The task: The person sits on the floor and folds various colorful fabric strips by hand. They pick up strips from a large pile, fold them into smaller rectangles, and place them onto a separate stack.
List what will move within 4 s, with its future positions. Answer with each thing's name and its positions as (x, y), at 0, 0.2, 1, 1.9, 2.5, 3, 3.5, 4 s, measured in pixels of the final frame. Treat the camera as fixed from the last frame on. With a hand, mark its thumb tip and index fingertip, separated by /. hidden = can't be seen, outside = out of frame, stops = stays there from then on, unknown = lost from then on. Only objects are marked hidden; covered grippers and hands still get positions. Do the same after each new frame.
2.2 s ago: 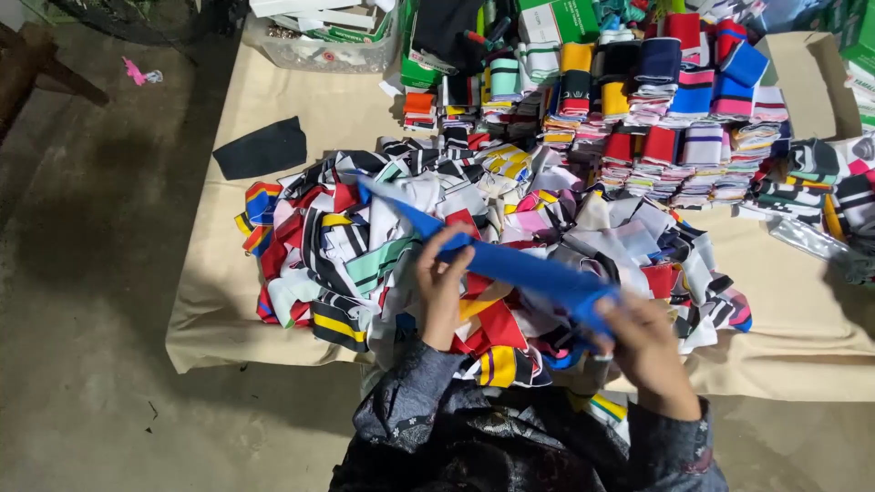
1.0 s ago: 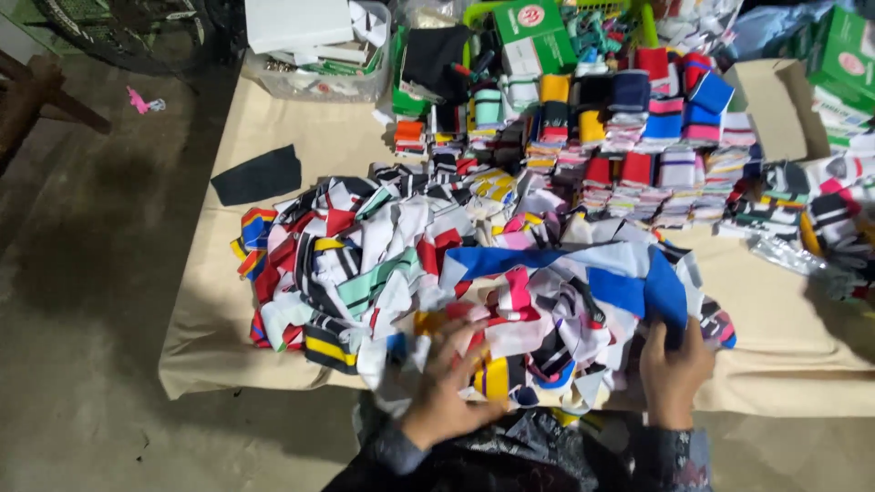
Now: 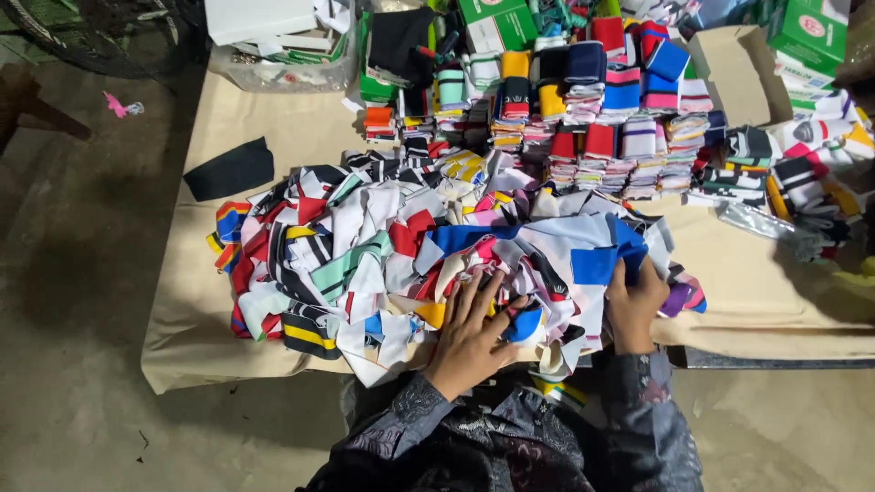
blue fabric strip with pale reverse side: (574, 253) (572, 252) (538, 252) (537, 252) (538, 253) (540, 255) (544, 254) (529, 251)
left hand: (520, 339)/(525, 300) (483, 319)/(485, 296) (447, 350)/(430, 337) (434, 323)/(420, 325) (442, 325)/(427, 332) (437, 322)/(423, 331) stops
right hand: (621, 257)/(624, 266) (626, 251)/(623, 267) (506, 276)/(515, 293) (505, 277)/(518, 291) (506, 278)/(524, 298) (507, 282)/(517, 297) (506, 282)/(519, 294) (605, 268)/(613, 292)

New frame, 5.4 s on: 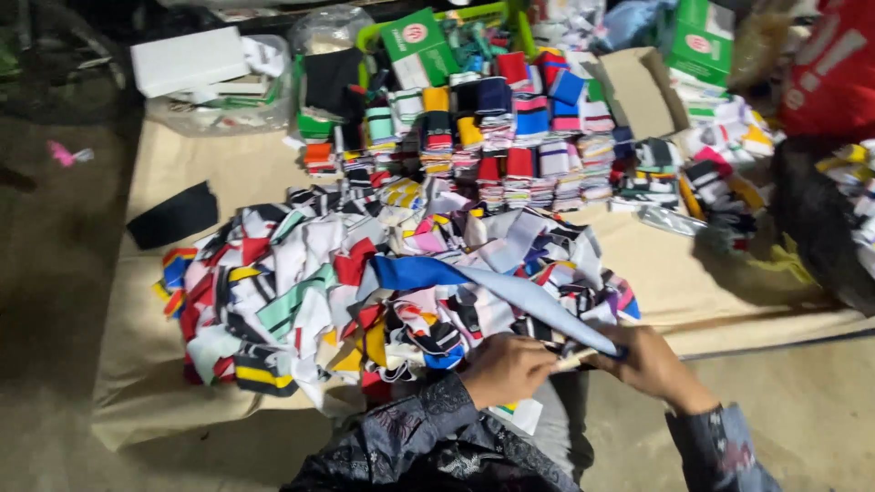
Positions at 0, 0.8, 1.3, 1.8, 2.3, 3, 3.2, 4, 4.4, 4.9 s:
blue fabric strip with pale reverse side: (506, 290) (487, 308) (457, 272) (414, 260) (406, 256) (418, 263) (408, 290) (502, 275) (439, 282) (433, 274)
left hand: (555, 366)/(552, 367) (502, 366)/(515, 342) (441, 251)/(438, 236) (399, 240)/(401, 243) (243, 158)/(235, 152) (381, 270)/(392, 272) (399, 293)/(389, 266) (446, 297)/(449, 269) (402, 280)/(395, 256) (363, 270)/(367, 272)
right hand: (585, 362)/(580, 333) (596, 329)/(573, 297) (467, 321)/(482, 322) (423, 274)/(431, 284) (412, 286)/(419, 291) (449, 288)/(454, 254) (414, 324)/(432, 290) (549, 265)/(558, 258) (452, 270)/(465, 245) (488, 259)/(491, 260)

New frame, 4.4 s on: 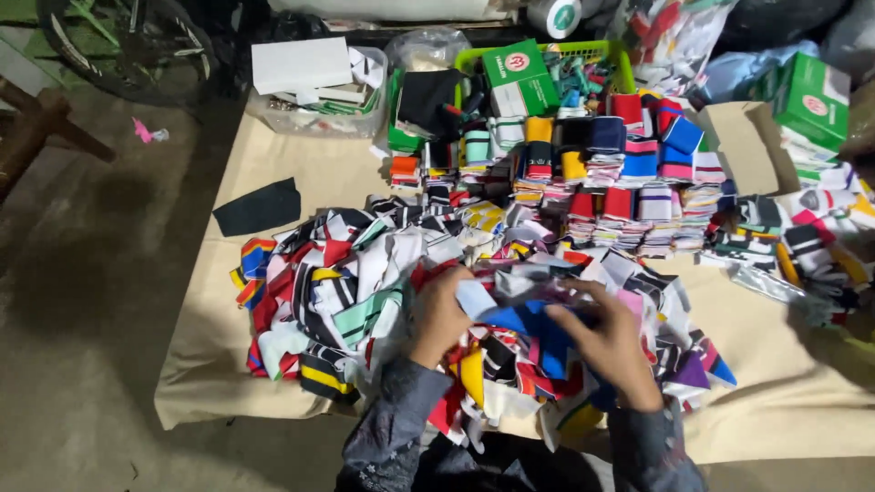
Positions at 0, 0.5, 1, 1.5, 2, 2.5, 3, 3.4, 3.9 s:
blue fabric strip with pale reverse side: (522, 318) (516, 309) (506, 326) (515, 356) (506, 365) (484, 320) (472, 328) (483, 335) (465, 326)
left hand: (479, 309)/(476, 284) (447, 295)/(449, 297) (425, 291)/(430, 273) (475, 326)/(484, 323) (452, 322)/(467, 321) (495, 348)/(497, 329) (439, 298)/(438, 299) (427, 288)/(421, 263) (422, 335)/(422, 339)
right hand: (543, 310)/(557, 286) (575, 302)/(577, 304) (580, 350)/(567, 354) (524, 374)/(511, 382) (546, 395)/(524, 378) (480, 355)/(475, 340) (512, 378)/(514, 387) (556, 387)/(553, 392) (498, 338)/(491, 329)

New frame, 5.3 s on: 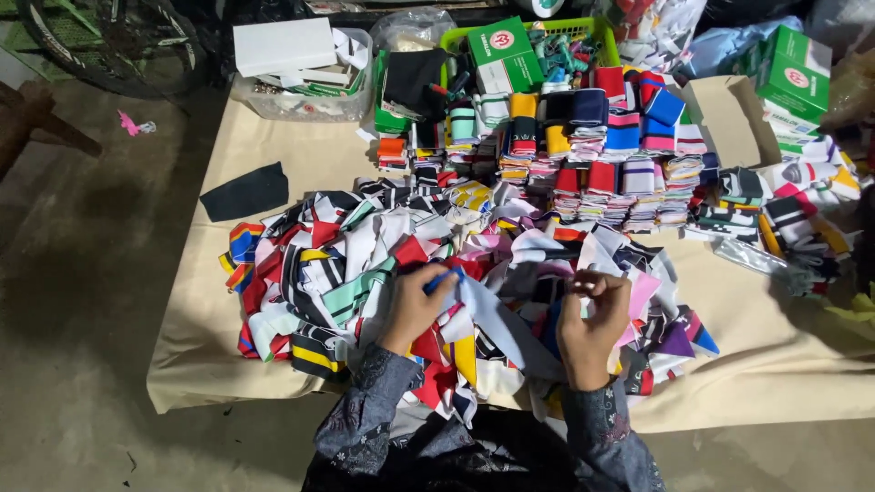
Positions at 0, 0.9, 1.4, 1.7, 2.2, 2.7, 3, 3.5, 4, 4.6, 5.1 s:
blue fabric strip with pale reverse side: (492, 317) (464, 287) (468, 271) (474, 268) (471, 283) (471, 287) (469, 287) (491, 288) (481, 284) (496, 283) (497, 280)
left hand: (458, 279)/(457, 284) (437, 266)/(437, 275) (433, 266)/(431, 274) (434, 263)/(433, 270) (446, 271)/(440, 274) (434, 272)/(430, 278) (422, 258)/(419, 258) (513, 285)/(514, 282) (507, 278)/(507, 275) (519, 288)/(510, 275) (512, 277)/(510, 270)
right hand: (576, 290)/(594, 292) (486, 308)/(487, 305) (492, 259)/(504, 262) (521, 252)/(509, 265) (534, 332)/(532, 306) (509, 287)/(512, 279) (524, 281)/(520, 266) (529, 297)/(520, 277) (548, 337)/(535, 300) (520, 268)/(524, 265) (519, 271)/(523, 269)

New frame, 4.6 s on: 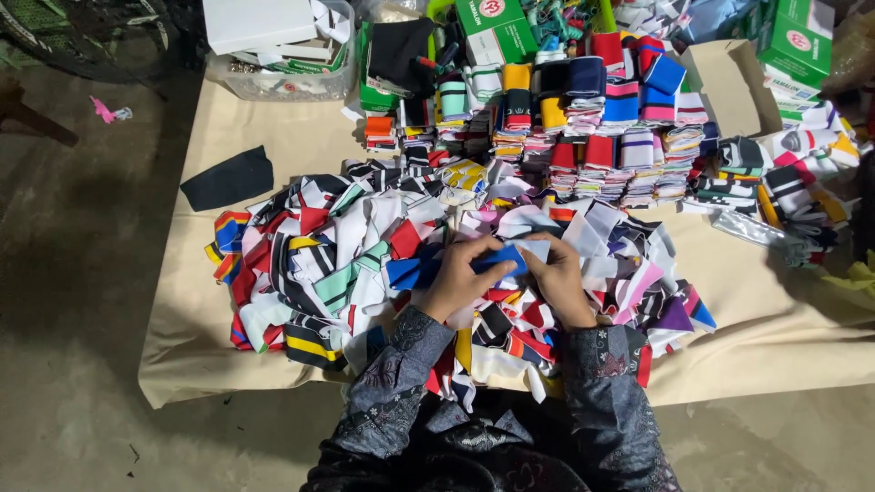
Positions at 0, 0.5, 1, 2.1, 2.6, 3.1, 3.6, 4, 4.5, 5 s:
blue fabric strip with pale reverse side: (492, 261) (493, 258) (504, 253) (477, 258) (539, 263) (536, 282) (537, 279) (512, 265) (501, 256) (502, 268)
left hand: (516, 266)/(507, 253) (508, 255)/(506, 248) (525, 251)/(523, 243) (420, 286)/(422, 276) (447, 323)/(448, 298) (418, 293)/(411, 289) (405, 278)/(401, 271) (403, 250)/(399, 243) (378, 233)/(372, 231) (362, 235)/(356, 233)
right hand: (517, 245)/(521, 242) (516, 248)/(520, 246) (530, 257)/(517, 254) (540, 225)/(534, 241) (655, 225)/(636, 254) (687, 274)/(670, 285) (671, 280)/(658, 278) (641, 270)/(641, 272) (633, 271)/(637, 267) (643, 279)/(648, 278)

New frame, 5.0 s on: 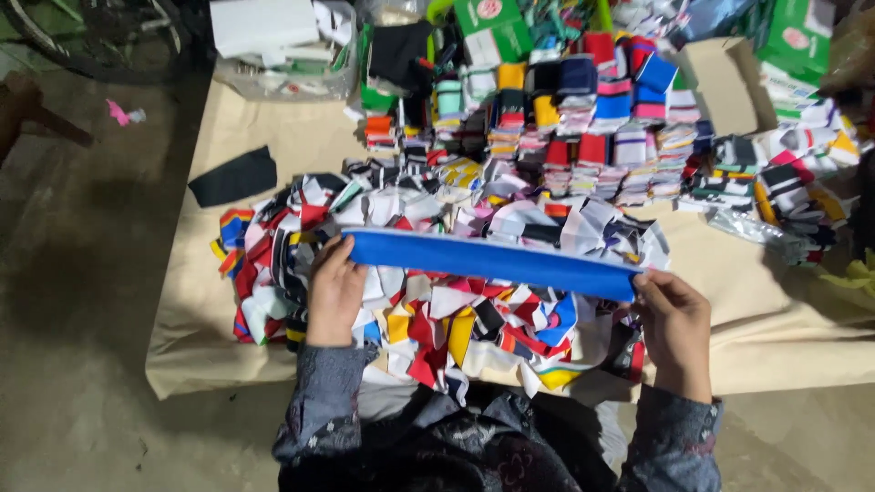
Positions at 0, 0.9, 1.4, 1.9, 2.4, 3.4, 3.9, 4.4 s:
left hand: (355, 231)/(349, 230) (383, 261)/(375, 258) (382, 263)/(375, 260) (381, 264)/(374, 261) (384, 265)/(376, 262) (363, 249)/(356, 244) (358, 253)/(348, 241) (488, 296)/(494, 270)
right hand: (633, 272)/(638, 271) (624, 286)/(626, 285) (611, 281)/(610, 275) (599, 293)/(599, 282) (602, 289)/(611, 280) (599, 269)/(606, 263) (591, 260)/(598, 258) (610, 252)/(611, 258)

